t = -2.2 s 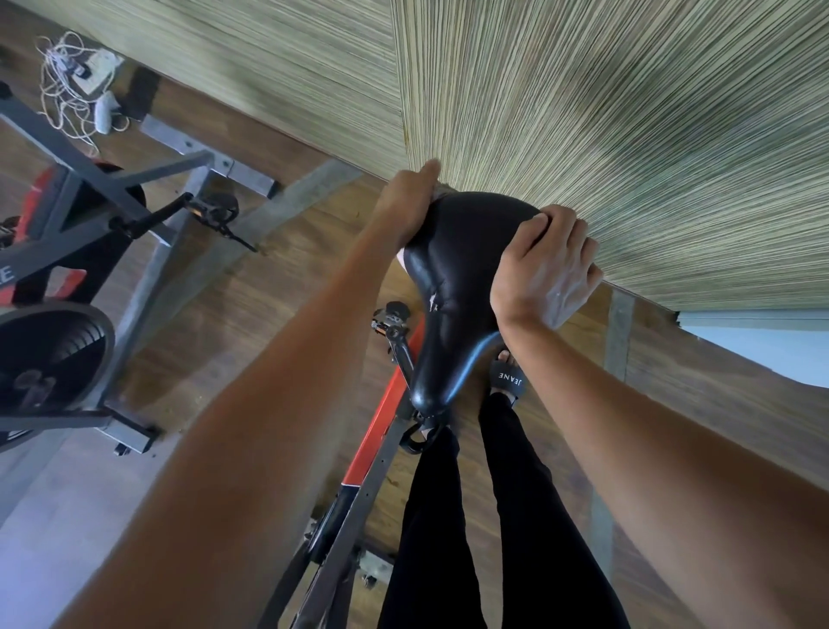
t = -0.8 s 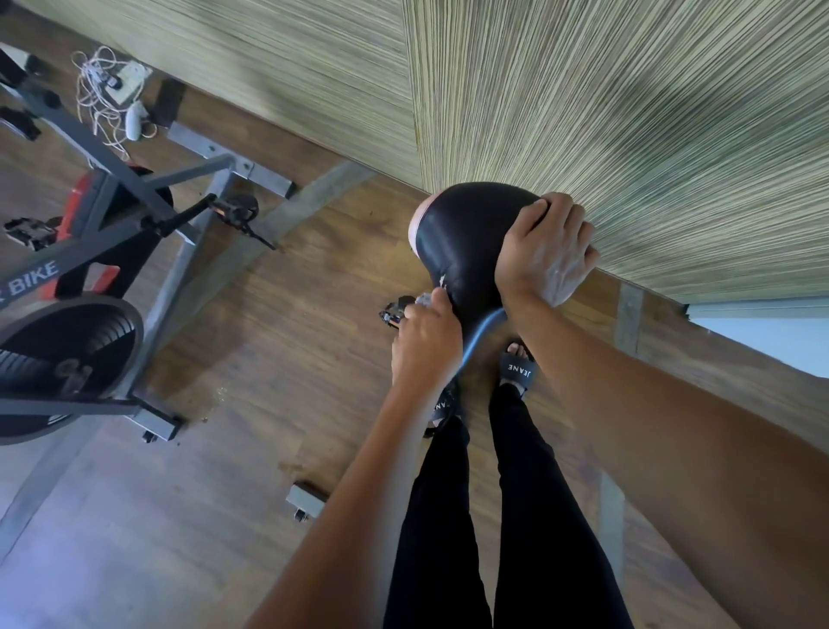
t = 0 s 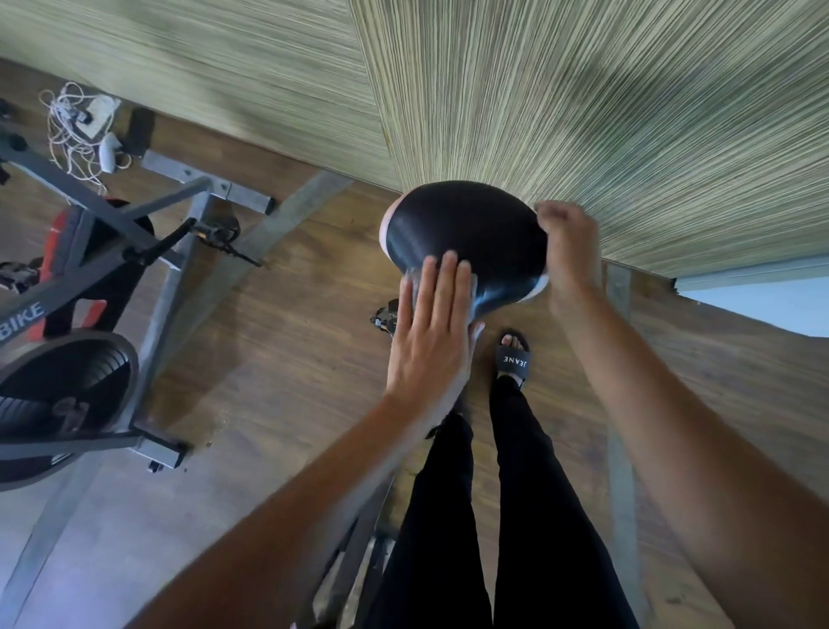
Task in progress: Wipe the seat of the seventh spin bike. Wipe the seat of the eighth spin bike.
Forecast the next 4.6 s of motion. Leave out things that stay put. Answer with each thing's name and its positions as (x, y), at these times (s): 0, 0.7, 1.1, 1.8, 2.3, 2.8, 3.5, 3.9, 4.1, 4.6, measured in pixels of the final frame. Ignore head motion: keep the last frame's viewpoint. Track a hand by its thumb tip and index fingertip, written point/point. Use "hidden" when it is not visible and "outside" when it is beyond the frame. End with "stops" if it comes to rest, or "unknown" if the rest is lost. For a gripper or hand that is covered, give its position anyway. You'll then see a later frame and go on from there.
folded grey cleaning cloth: (471, 288) (446, 300) (430, 308) (548, 226) (460, 277) (506, 265) (410, 203) hidden hidden hidden
left hand: (476, 316)/(453, 266) (499, 177)/(476, 183) (451, 355)/(446, 300) (555, 215)/(531, 198) (456, 344)/(488, 285) (482, 238)/(492, 264) (325, 313)/(308, 252) unknown
right hand: (538, 217)/(524, 207) (543, 222)/(526, 221) (549, 223)/(526, 222) (548, 222)/(529, 226) (556, 248)/(533, 265) (523, 282)/(548, 211) (437, 119)/(340, 158) unknown

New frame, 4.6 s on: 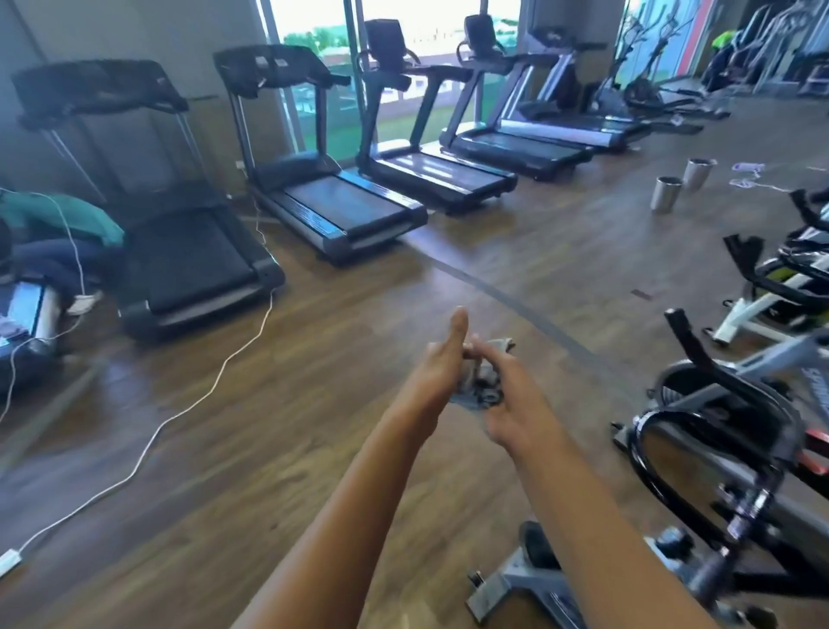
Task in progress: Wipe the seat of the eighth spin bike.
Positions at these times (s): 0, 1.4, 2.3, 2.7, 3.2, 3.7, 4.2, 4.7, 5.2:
folded grey cleaning cloth: (481, 376) (643, 186) outside outside outside outside outside outside outside
left hand: (465, 307)/(489, 359) (623, 169)/(626, 175) outside outside outside outside outside outside outside
right hand: (466, 336)/(454, 349) (642, 173)/(642, 177) outside outside outside outside outside outside outside

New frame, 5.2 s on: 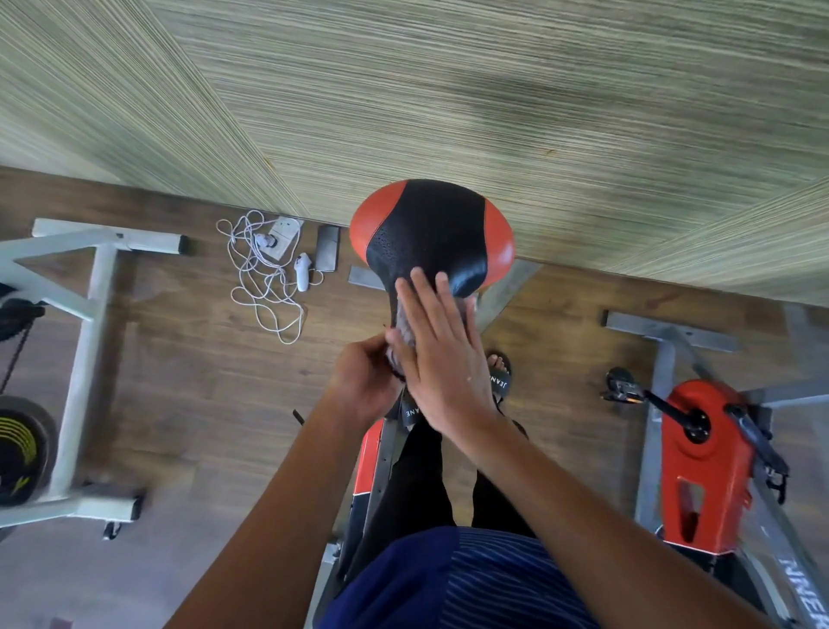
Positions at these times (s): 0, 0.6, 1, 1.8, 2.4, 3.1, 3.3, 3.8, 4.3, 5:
folded grey cleaning cloth: (407, 327) (436, 181) (431, 247) (433, 177) (428, 205) (446, 300) (451, 329) (419, 278) (398, 173) (421, 217)
left hand: (396, 336)/(421, 322) (393, 336)/(413, 324) (395, 340)/(414, 331) (394, 340)/(412, 327) (392, 337)/(408, 324) (421, 297)/(428, 265) (462, 345)/(427, 295) (433, 283)/(399, 244) (414, 159)/(382, 175) (439, 234)/(397, 194)
right hand: (397, 331)/(409, 282) (450, 154)/(452, 184) (391, 270)/(440, 214) (421, 170)/(439, 193) (420, 216)/(445, 186) (428, 322)/(413, 283) (511, 271)/(506, 244) (453, 188)/(461, 178) (450, 186)/(457, 185) (456, 189)/(461, 187)

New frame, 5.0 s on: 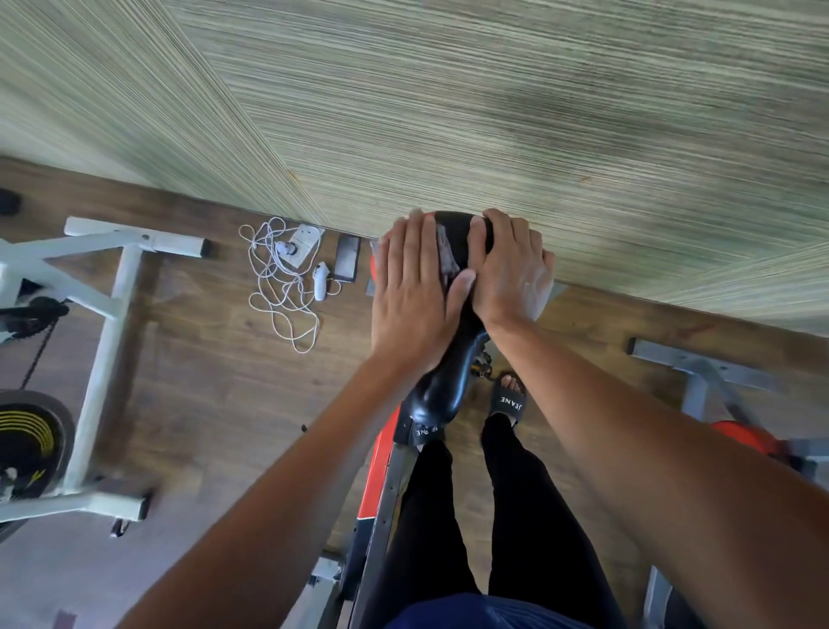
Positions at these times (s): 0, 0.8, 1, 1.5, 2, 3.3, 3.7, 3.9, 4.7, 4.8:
folded grey cleaning cloth: (444, 253) (422, 362) (402, 304) (379, 221) (366, 273) (478, 210) (477, 224) (476, 232) (388, 354) (359, 367)
left hand: (462, 272)/(420, 226) (443, 379)/(404, 328) (418, 316)/(370, 284) (375, 188)/(393, 235) (386, 272)/(379, 264) (497, 210)/(463, 205) (495, 192)/(465, 202) (495, 267)/(463, 214) (396, 369)/(393, 337) (362, 359)/(364, 337)
right hand: (483, 223)/(489, 218) (484, 222)/(483, 224) (486, 222)/(484, 221) (487, 221)/(487, 218) (487, 221)/(488, 220) (532, 252)/(522, 271) (537, 250)/(524, 269) (535, 248)/(521, 271) (478, 294)/(465, 289) (419, 339)/(404, 330)

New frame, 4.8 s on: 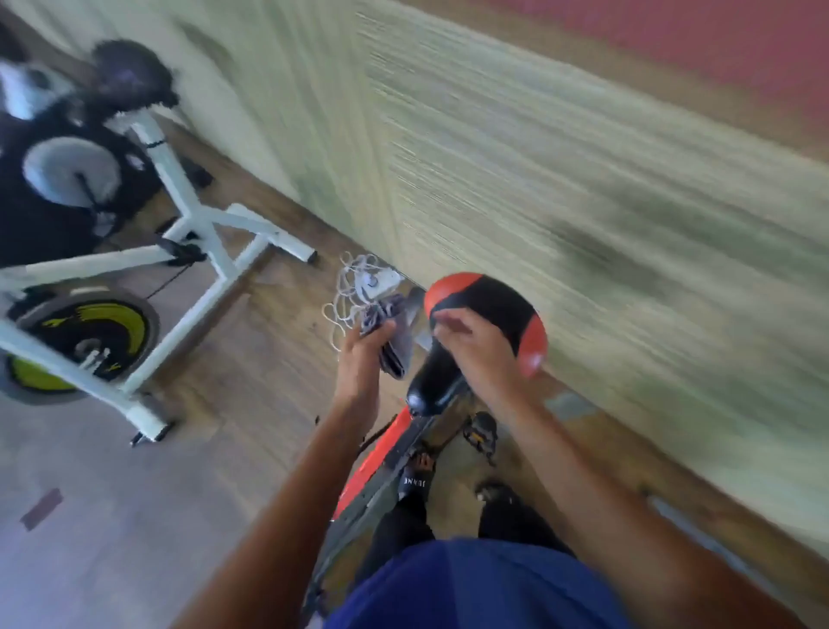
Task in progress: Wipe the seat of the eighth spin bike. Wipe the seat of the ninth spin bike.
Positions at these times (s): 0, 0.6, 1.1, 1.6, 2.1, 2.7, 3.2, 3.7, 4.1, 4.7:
folded grey cleaning cloth: (391, 332) outside hidden hidden hidden hidden outside outside outside (63, 113)
left hand: (396, 327)/(402, 316) outside unknown
right hand: (435, 329)/(427, 320) outside unknown

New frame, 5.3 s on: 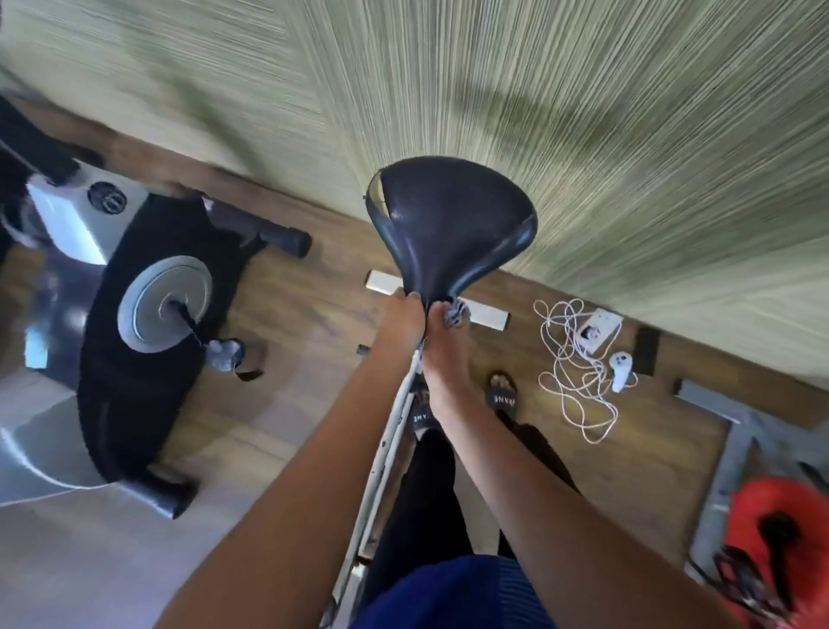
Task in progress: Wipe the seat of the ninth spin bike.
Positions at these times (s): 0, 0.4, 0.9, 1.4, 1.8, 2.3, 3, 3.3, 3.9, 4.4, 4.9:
folded grey cleaning cloth: (455, 313) (442, 299) (554, 207) (499, 239) (425, 293) (479, 147) (427, 271) (408, 321) (401, 326) (421, 151) (423, 173)
left hand: (415, 303)/(419, 308) (420, 300)/(429, 301) (412, 303)/(430, 296) (414, 302)/(432, 297) (405, 310)/(423, 293) (406, 311)/(414, 296) (405, 309)/(415, 302) (397, 311)/(413, 302) (398, 319)/(415, 302) (405, 328)/(412, 303) (400, 332)/(412, 304)
right hand: (437, 292)/(439, 292) (430, 294)/(475, 273) (533, 195)/(520, 210) (460, 241)/(513, 231) (410, 298)/(443, 264) (474, 149)/(480, 175) (410, 287)/(442, 254) (399, 338)/(421, 297) (403, 344)/(411, 301) (422, 148)/(432, 157) (408, 178)/(428, 160)

